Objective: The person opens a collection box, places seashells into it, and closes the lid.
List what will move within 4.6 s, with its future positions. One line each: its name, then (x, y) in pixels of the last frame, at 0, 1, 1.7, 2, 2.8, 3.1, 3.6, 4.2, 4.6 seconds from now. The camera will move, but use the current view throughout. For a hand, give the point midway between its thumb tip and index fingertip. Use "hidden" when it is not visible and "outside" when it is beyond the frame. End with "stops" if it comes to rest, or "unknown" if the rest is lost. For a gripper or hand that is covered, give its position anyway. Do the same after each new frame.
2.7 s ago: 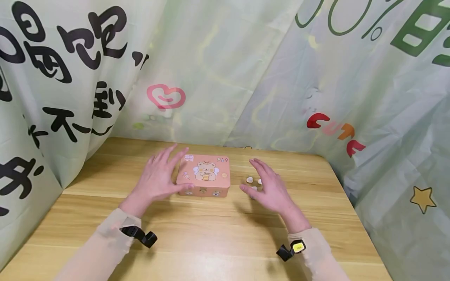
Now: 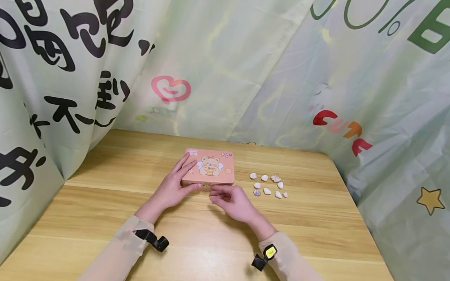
right hand: (215, 195) (214, 193) (209, 193) (209, 192) (210, 186) (212, 183) (220, 179) (249, 165) (242, 162)

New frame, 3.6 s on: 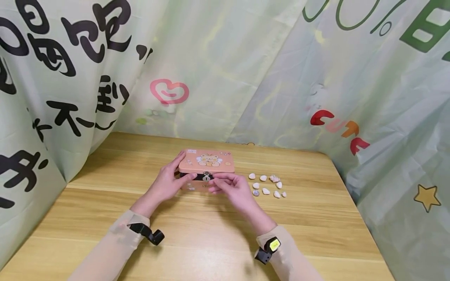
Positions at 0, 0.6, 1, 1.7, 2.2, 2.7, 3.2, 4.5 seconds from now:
pink tin box with hinged lid: (207, 169) (207, 170) (207, 170) (207, 169) (207, 166) (207, 163) stops
left hand: (195, 162) (195, 156) (194, 154) (195, 150) (198, 147) (196, 145) (198, 141) (197, 140)
right hand: (218, 179) (247, 165) (240, 162) (234, 158) (235, 151) (234, 146) stops

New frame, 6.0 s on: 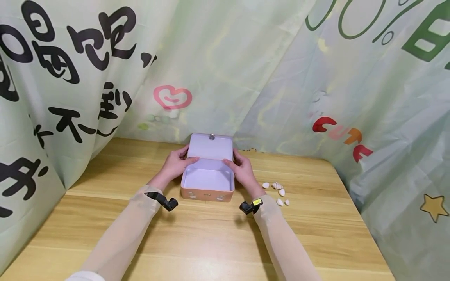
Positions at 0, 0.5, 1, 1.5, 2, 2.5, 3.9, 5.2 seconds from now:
spotted conch shell: (277, 186) (277, 186) (277, 186) (277, 186) (277, 186) (277, 186) (277, 184) (270, 170)
left hand: (199, 150) (197, 149) (197, 156) (195, 171) (194, 177) stops
right hand: (234, 154) (237, 152) (244, 155) (258, 167) (273, 174) (284, 177) (281, 185) (273, 170)

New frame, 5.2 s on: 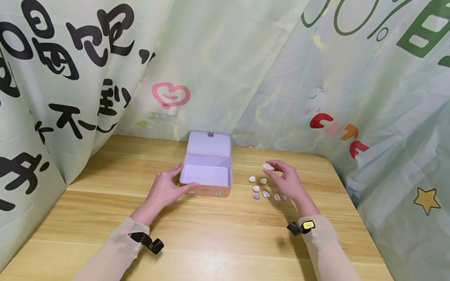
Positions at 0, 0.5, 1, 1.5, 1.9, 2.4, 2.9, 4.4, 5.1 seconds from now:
spotted conch shell: (268, 166) (257, 163) (243, 161) (226, 160) (215, 162) (207, 163) (203, 165) (209, 179) (209, 179)
right hand: (271, 166) (260, 163) (245, 160) (227, 162) (216, 165) (208, 165) (204, 168) (214, 165) (250, 169)

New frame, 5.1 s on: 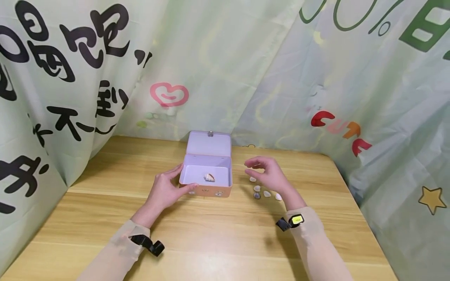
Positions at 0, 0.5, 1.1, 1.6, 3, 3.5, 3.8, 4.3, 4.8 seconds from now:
small white clam shell: (252, 179) (252, 179) (251, 179) (249, 179) (244, 166) (231, 162) (221, 161) (210, 162) (203, 163)
right hand: (250, 168) (259, 178) (257, 180) (255, 181) (249, 169) (237, 165) (227, 163) (216, 165) (209, 168)

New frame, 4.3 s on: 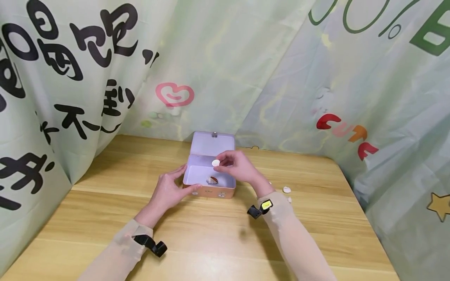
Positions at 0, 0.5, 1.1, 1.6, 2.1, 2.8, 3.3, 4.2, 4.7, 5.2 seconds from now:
small white clam shell: (216, 163) (209, 164) (206, 167) (195, 168) stops
small white clam shell: (267, 183) (267, 183) (267, 183) (267, 183) (267, 183) (267, 183) (267, 183) (268, 183) (269, 179) (265, 171)
right hand: (220, 166) (214, 169) (210, 172) (210, 172) (221, 166) (254, 169) (270, 177) (271, 185) (271, 181) (267, 172)

